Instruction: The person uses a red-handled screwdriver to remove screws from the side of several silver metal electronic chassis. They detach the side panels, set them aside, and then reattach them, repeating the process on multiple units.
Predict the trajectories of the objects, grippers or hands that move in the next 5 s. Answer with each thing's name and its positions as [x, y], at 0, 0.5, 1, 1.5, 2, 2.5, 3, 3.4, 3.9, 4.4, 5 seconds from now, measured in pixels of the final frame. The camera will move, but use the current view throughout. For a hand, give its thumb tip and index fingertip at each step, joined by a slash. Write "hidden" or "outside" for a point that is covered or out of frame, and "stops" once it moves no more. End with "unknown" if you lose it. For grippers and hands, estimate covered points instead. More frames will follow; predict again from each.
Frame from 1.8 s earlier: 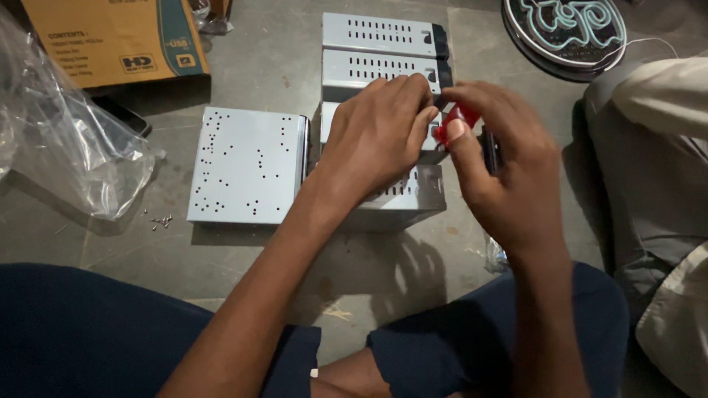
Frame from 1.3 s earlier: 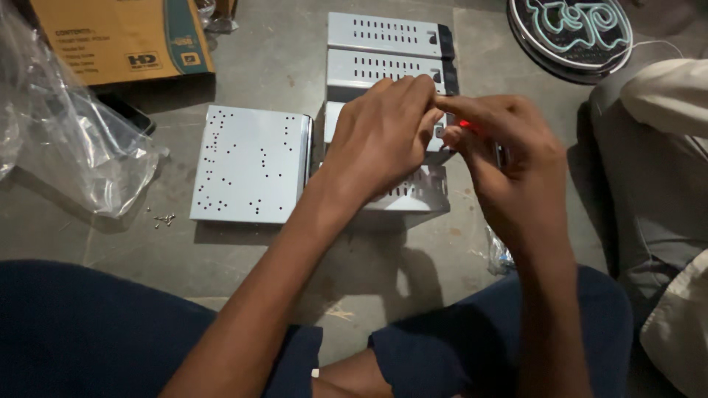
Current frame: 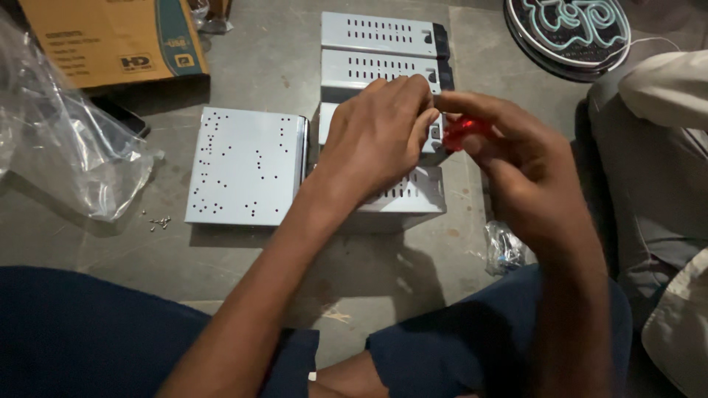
red-handled screwdriver: [462, 132] [472, 125] [468, 124] [463, 133] [461, 130] [467, 129] [469, 129] [479, 128] [506, 117] [511, 115] [500, 157]
left hand: [434, 113]/[418, 105] [434, 113]/[420, 106] [435, 116]/[418, 108] [430, 113]/[416, 103] [427, 89]/[413, 84] [426, 140]/[428, 132] [432, 157]/[435, 142] [441, 151]/[446, 139] [445, 147]/[435, 142] [425, 157]/[434, 146] [434, 114]/[433, 115]
right hand: [460, 142]/[448, 97] [453, 133]/[447, 99] [450, 134]/[441, 95] [449, 142]/[439, 98] [442, 149]/[437, 99] [457, 141]/[452, 100] [462, 143]/[457, 109] [475, 135]/[479, 99] [508, 111]/[519, 78] [514, 106]/[526, 75] [453, 154]/[458, 145]

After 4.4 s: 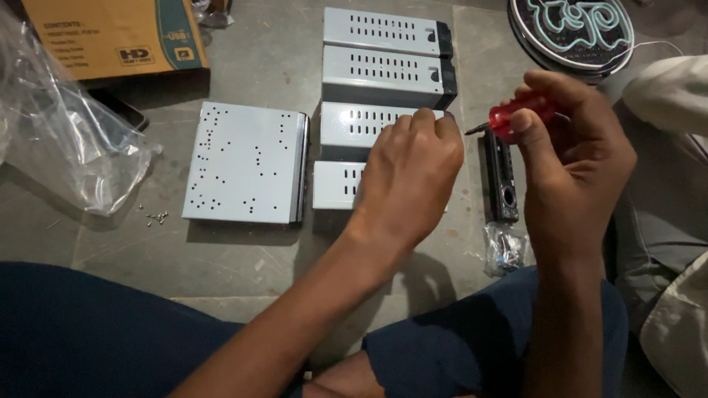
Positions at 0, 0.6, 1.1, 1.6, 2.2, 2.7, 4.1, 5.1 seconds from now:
red-handled screwdriver: [514, 116] [501, 159] hidden hidden hidden hidden [482, 124] [467, 155]
left hand: [426, 157]/[435, 146] [436, 114]/[434, 116] [438, 111]/[434, 117] [438, 114]/[434, 119] [272, 81]/[274, 69] [169, 196]/[163, 192] [424, 156]/[431, 140] [422, 153]/[428, 145]
right hand: [517, 108]/[530, 77] [454, 155]/[459, 146] [441, 150]/[453, 146] [436, 148]/[457, 141] [442, 146]/[454, 142] [440, 141]/[453, 137] [461, 132]/[489, 100] [449, 167]/[446, 134]

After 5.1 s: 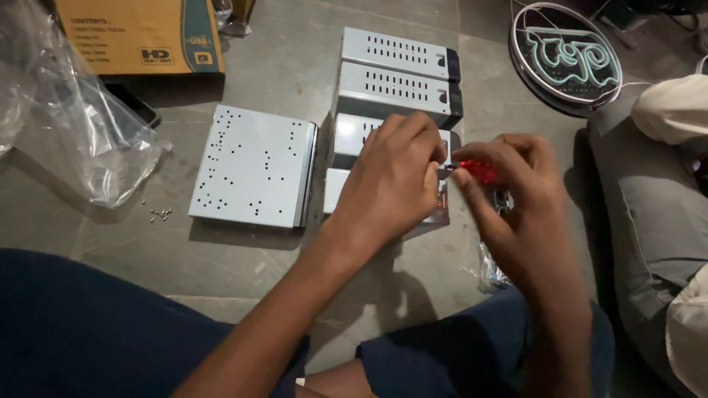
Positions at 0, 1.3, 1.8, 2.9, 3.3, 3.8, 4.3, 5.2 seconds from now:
red-handled screwdriver: [477, 171] [488, 164] [498, 161] [515, 152] [520, 153] [521, 157] [510, 165] [473, 194]
silver vented metal chassis: [393, 142] [391, 142] [391, 141] [393, 141] [393, 141] [401, 142] [401, 142] [405, 148]
left hand: [432, 166]/[438, 159] [445, 170]/[449, 154] [436, 170]/[442, 158] [436, 170]/[438, 155] [433, 167]/[439, 153] [441, 94]/[418, 96] [165, 188]/[148, 182] [334, 178]/[336, 129]
right hand: [458, 182]/[459, 150] [488, 182]/[479, 138] [490, 177]/[494, 137] [505, 159]/[525, 123] [511, 160]/[534, 125] [512, 159]/[531, 131] [513, 154]/[523, 139] [444, 196]/[457, 156]

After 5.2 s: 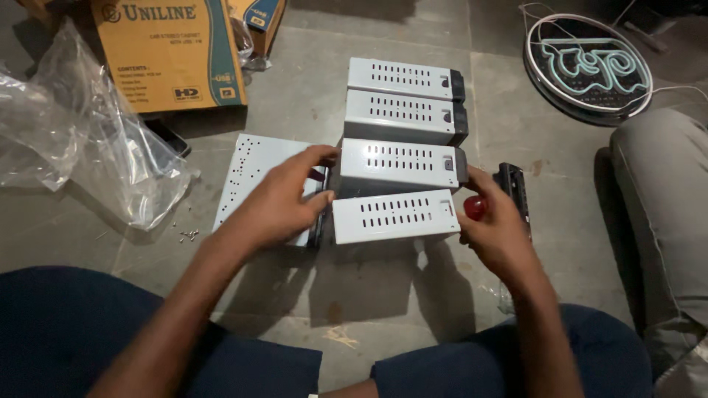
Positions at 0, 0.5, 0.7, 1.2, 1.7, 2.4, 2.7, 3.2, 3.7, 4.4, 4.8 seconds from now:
red-handled screwdriver: [476, 207] [474, 199] [483, 196] [479, 201] [479, 202] [479, 201] [486, 194] [508, 189] [557, 187] [693, 198] [655, 193]
silver vented metal chassis: [400, 166] [405, 165] [409, 158] [406, 149] [397, 150] [398, 146] [397, 134] [398, 123] [370, 103] [609, 210] [663, 161]
black plastic front panel: [461, 168] [466, 170] [472, 164] [480, 153] [484, 162] [483, 149] [491, 129] [499, 121] [629, 96] outside [642, 155]
left hand: [337, 195]/[339, 151] [336, 196]/[345, 154] [342, 192]/[349, 147] [351, 186]/[347, 138] [350, 189]/[347, 135] [351, 191]/[344, 133] [353, 180]/[344, 119] [348, 176]/[341, 113] [331, 161]/[313, 113] [525, 163]/[620, 159] [554, 137]/[675, 91]
right hand: [446, 209]/[459, 171] [446, 201]/[453, 167] [452, 201]/[461, 160] [455, 207]/[459, 171] [458, 205]/[461, 185] [455, 209]/[462, 168] [458, 202]/[465, 154] [476, 197]/[482, 143] [521, 170]/[522, 137] [652, 165]/[688, 141] [606, 198]/[608, 183]

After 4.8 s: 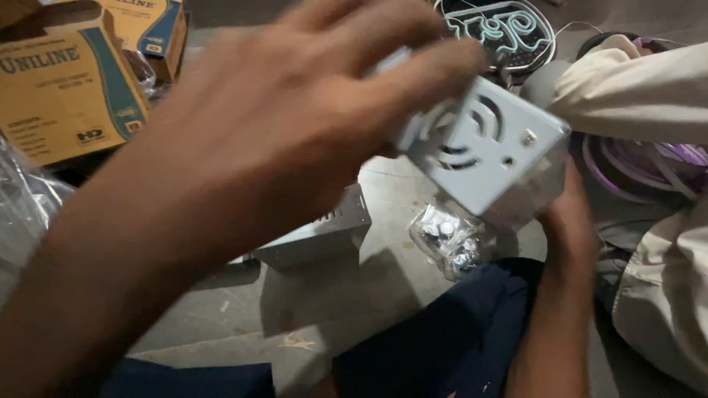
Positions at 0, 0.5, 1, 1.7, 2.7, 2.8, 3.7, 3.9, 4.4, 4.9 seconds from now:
red-handled screwdriver: [541, 150] [503, 153] [468, 156] [390, 209] hidden hidden hidden hidden hidden hidden
silver vented metal chassis: [465, 138] [232, 106] [307, 164] [319, 175] [310, 187] [309, 185] [318, 188] [321, 187] [330, 191] [330, 191]
silver chassis with perforated plate: [174, 221] [174, 221] [174, 221] [174, 221] [174, 221] [174, 221] [174, 221] [174, 221] [191, 224] [140, 214]
black plastic front panel: [515, 119] [460, 158] [463, 158] [471, 160] [471, 160] [471, 160] [471, 160] [486, 148] [467, 192] [460, 190]
black plastic front panel: [425, 168] [425, 168] [425, 168] [425, 168] [425, 168] [425, 168] [425, 168] [425, 168] [442, 186] [438, 185]
left hand: [388, 128]/[459, 69] [176, 176]/[159, 61] [292, 192]/[293, 118] [328, 193]/[328, 169] [288, 165]/[287, 159] [267, 158]/[265, 154] [301, 215]/[268, 173] [308, 214]/[271, 175] [239, 204]/[193, 156] [210, 209]/[171, 160]
right hand: [516, 160]/[518, 144] [468, 184]/[496, 174] [431, 135]/[427, 132] [383, 154]/[368, 196] [400, 173]/[406, 168] [434, 171]/[448, 163] [470, 197]/[481, 185] [492, 163]/[513, 161] [472, 199]/[488, 185] [405, 181]/[406, 184]

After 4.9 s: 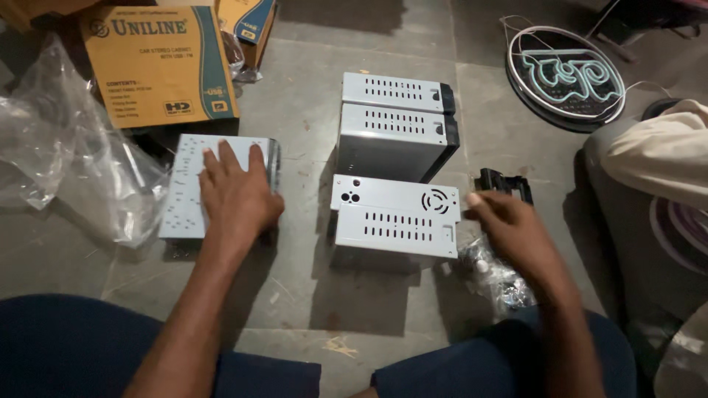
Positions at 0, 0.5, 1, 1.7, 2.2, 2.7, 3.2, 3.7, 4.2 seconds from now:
red-handled screwdriver: hidden hidden hidden [450, 272] [457, 264] [488, 270] [498, 247] [511, 220] [525, 189]
silver vented metal chassis: [396, 235] [396, 235] [390, 249] [392, 243] [401, 238] [392, 239] stops
silver vented chassis with black front: [396, 135] [396, 135] [396, 135] [396, 135] [396, 135] [396, 135] [399, 130] [404, 143] [431, 129]
left hand: [278, 194]/[252, 141] [328, 192]/[319, 211] [323, 295]/[328, 242] [342, 265]/[324, 236] [368, 202]/[338, 182] [327, 164]/[311, 163] [345, 155]/[339, 146] [340, 152]/[348, 161] [336, 134]/[328, 176]
right hand: [474, 201]/[469, 204] [473, 199]/[466, 208] [401, 281]/[425, 227] [436, 278]/[442, 251] [425, 270]/[443, 217] [455, 275]/[463, 238] [428, 184]/[435, 153] [433, 197]/[440, 179] [496, 189]/[501, 169]

